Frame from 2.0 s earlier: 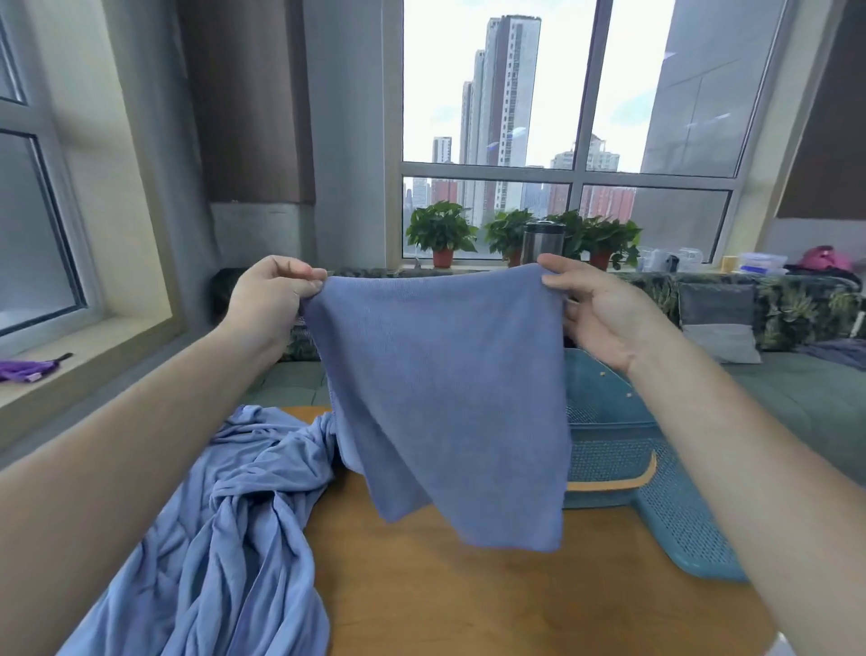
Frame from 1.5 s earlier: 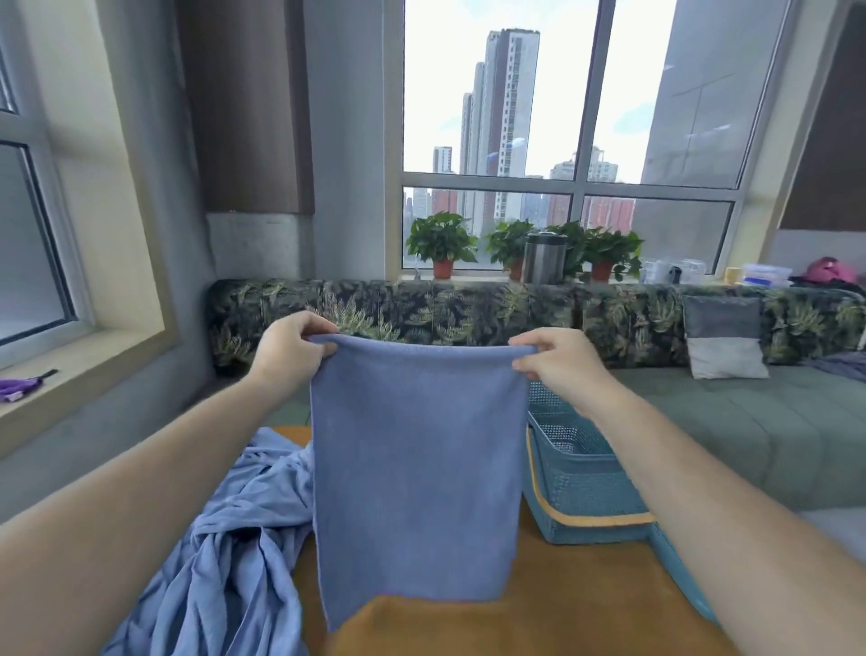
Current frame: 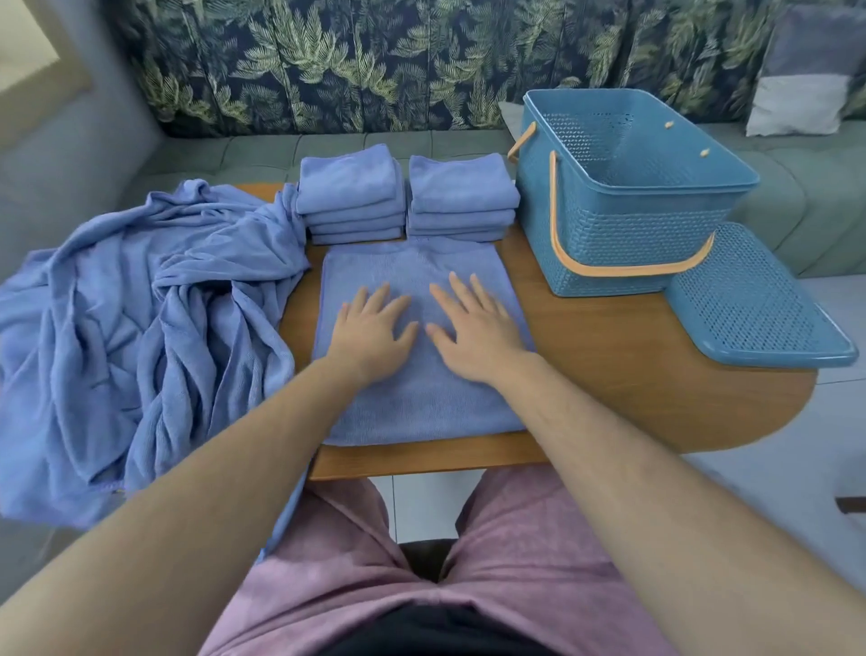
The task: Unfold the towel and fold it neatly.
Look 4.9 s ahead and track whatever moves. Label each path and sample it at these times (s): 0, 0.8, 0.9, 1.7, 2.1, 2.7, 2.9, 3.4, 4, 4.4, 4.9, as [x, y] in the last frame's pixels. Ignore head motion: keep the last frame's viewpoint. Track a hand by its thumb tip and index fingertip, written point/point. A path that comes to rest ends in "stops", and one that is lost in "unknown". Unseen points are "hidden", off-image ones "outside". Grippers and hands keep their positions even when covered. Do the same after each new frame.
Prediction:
blue towel: [419, 345] [417, 389] [423, 396] [434, 393] [434, 391] [433, 399] [426, 391] [411, 292] [418, 230] [416, 240] [421, 288]
left hand: [414, 325]/[406, 299] [387, 357]/[376, 329] [383, 334]/[371, 321] [340, 297]/[337, 290] [334, 289]/[331, 289] [333, 292]/[334, 294] [322, 266]/[323, 274] [242, 104]/[242, 109] outside [218, 52]/[225, 60] [275, 273]/[274, 282]
right hand: [433, 326]/[438, 287] [423, 344]/[432, 307] [429, 347]/[433, 315] [492, 288]/[490, 287] [498, 276]/[497, 277] [497, 285]/[500, 291] [506, 275]/[505, 279] [560, 126]/[561, 124] outside [594, 60]/[585, 83] [573, 281]/[569, 279]

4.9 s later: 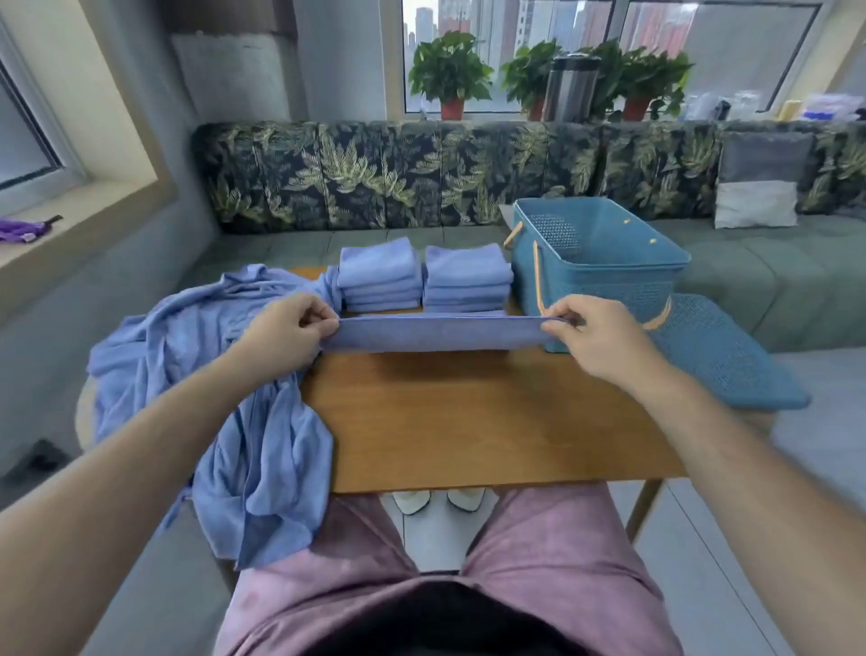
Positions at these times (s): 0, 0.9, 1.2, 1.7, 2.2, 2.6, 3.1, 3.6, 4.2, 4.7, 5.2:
blue towel: [436, 333] [433, 376] [433, 372] [430, 376] [428, 363] [433, 371] [436, 372] [431, 378] [428, 372] [430, 371] [428, 353]
left hand: [330, 323]/[330, 328] [361, 342]/[361, 344] [407, 347]/[411, 337] [381, 358]/[377, 339] [390, 365]/[382, 367] [403, 431]/[403, 424] [392, 441]/[394, 439] [373, 394]/[376, 410] [378, 332]/[375, 346] [417, 376]/[407, 353] [396, 358]/[400, 334]
right hand: [548, 328]/[543, 326] [505, 343]/[504, 346] [463, 350]/[455, 328] [482, 358]/[492, 339] [439, 388]/[437, 379] [482, 427]/[476, 420] [500, 433]/[489, 423] [497, 399]/[488, 407] [472, 340]/[471, 350] [451, 375]/[464, 352] [462, 359]/[461, 329]

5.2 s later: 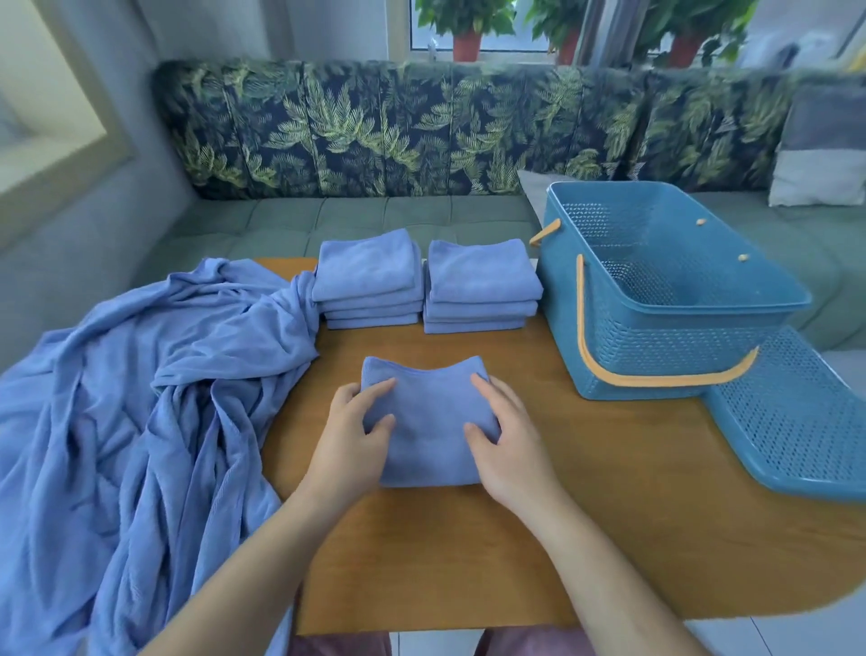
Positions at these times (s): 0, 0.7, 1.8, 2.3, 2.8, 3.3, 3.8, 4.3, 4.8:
blue towel: [428, 422] [473, 257] stops
blue towel with lettering: hidden hidden [238, 353] [242, 365] [387, 379] [378, 407] [466, 356] [352, 414] [340, 383]
left hand: [385, 417]/[392, 381] [451, 253]/[446, 262] [208, 375]/[211, 351] [272, 304]/[274, 319] [390, 402]/[379, 375] [424, 319]/[422, 320] [481, 322]/[474, 329] [300, 420]/[304, 404] [309, 400]/[304, 394]
right hand: [475, 423]/[474, 377] [501, 261]/[504, 238] [253, 362]/[256, 339] [272, 366]/[266, 313] [475, 323]/[477, 333] [419, 341]/[434, 341] [480, 327]/[500, 297] [325, 397]/[324, 392] [366, 351]/[368, 326]

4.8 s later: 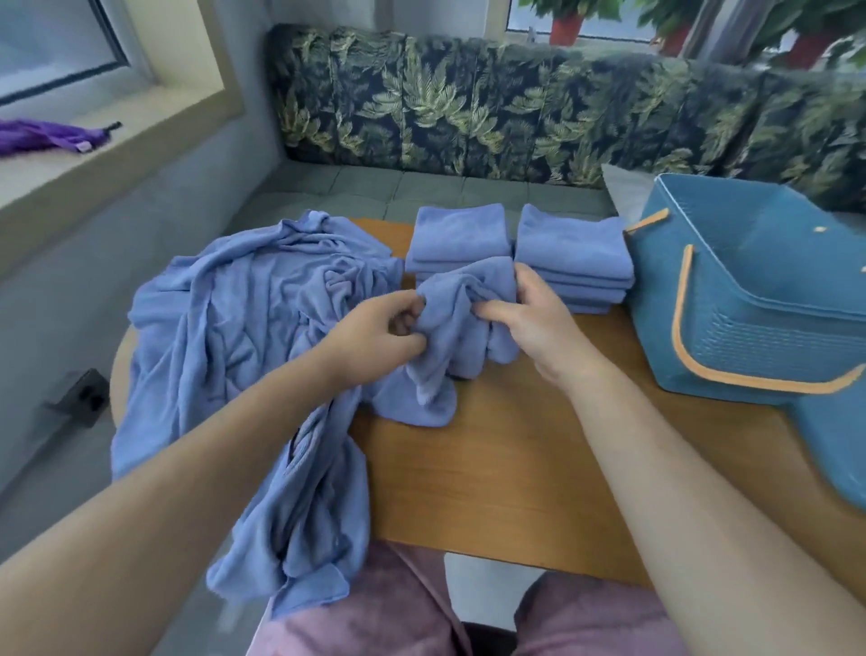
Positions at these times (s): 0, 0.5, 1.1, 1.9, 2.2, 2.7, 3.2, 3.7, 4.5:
blue towel with lettering: [447, 331] [527, 403] [535, 413] [546, 440] [567, 397] [542, 355] [567, 289] [576, 227] [568, 241]
left hand: [419, 342]/[415, 336] [514, 379]/[500, 397] [553, 378]/[516, 413] [573, 379]/[573, 374] [562, 342]/[543, 384] [495, 257]/[498, 264] [429, 80]/[391, 86] outside [400, 147]/[417, 140]
right hand: [474, 306]/[478, 284] [608, 387]/[629, 401] [618, 367]/[606, 371] [589, 378]/[582, 362] [628, 308]/[614, 300] [677, 302]/[658, 294] [771, 158]/[759, 123] outside [753, 196]/[735, 203]

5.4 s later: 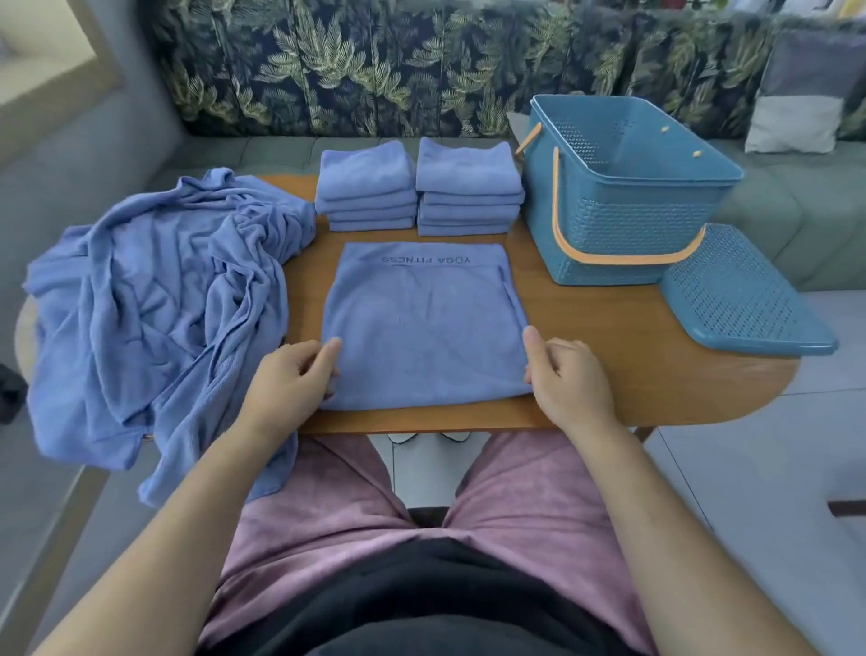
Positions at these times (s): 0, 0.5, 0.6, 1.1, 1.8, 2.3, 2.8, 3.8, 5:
blue towel with lettering: [425, 326] [427, 341] [427, 359] [430, 391] [427, 386] [430, 396] [429, 379] [425, 269] [418, 313]
left hand: [333, 341]/[323, 381] [404, 355]/[396, 320] [404, 375]/[396, 338] [384, 327]/[378, 305] [348, 315]/[334, 319] [351, 310]/[347, 303] [340, 288]/[338, 290] [313, 146]/[309, 142] [328, 256]/[322, 262]
right hand: [532, 332]/[537, 382] [452, 358]/[466, 321] [453, 377]/[469, 339] [484, 327]/[478, 304] [496, 314]/[506, 311] [496, 316]/[499, 313] [504, 299]/[509, 300] [552, 154]/[544, 149] [516, 270]/[510, 272]

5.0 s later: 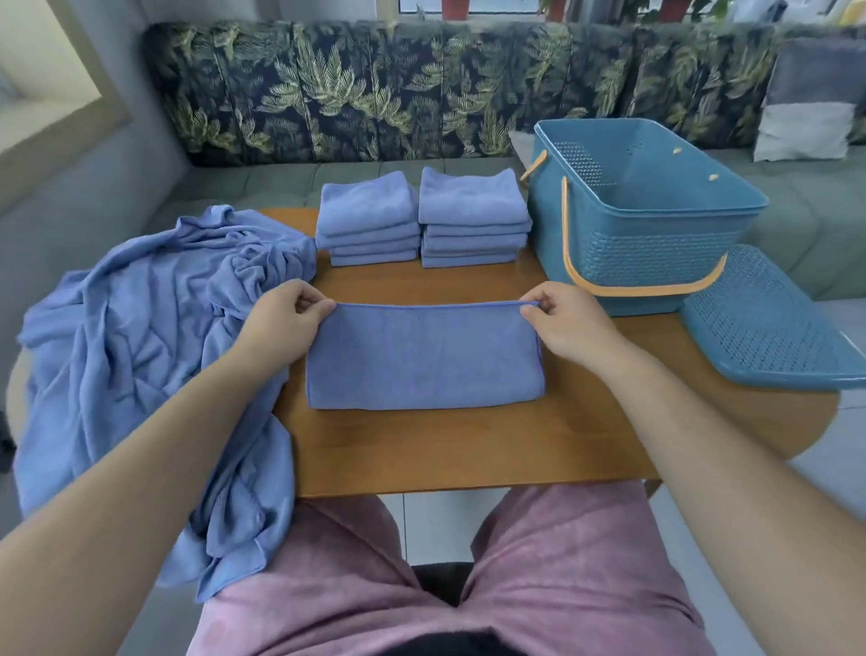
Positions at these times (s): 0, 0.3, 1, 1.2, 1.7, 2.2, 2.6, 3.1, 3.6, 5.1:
blue towel with lettering: [425, 356] [425, 355] [419, 358] [418, 357] [422, 356] [432, 377] [433, 375] [432, 370] [427, 348] [366, 195]
left hand: [329, 299]/[323, 306] [343, 315]/[334, 322] [370, 346]/[360, 317] [369, 346]/[363, 314] [385, 371]/[383, 354] [387, 468]/[387, 457] [377, 464]/[384, 450] [371, 362]/[375, 370] [382, 295]/[381, 307] [338, 189]/[334, 178]
right hand: [527, 307]/[520, 309] [509, 317]/[506, 321] [476, 341]/[486, 313] [476, 341]/[484, 312] [450, 360]/[442, 354] [505, 467]/[482, 449] [499, 461]/[484, 442] [498, 372]/[492, 381] [473, 301]/[473, 317] [387, 189]/[391, 182]

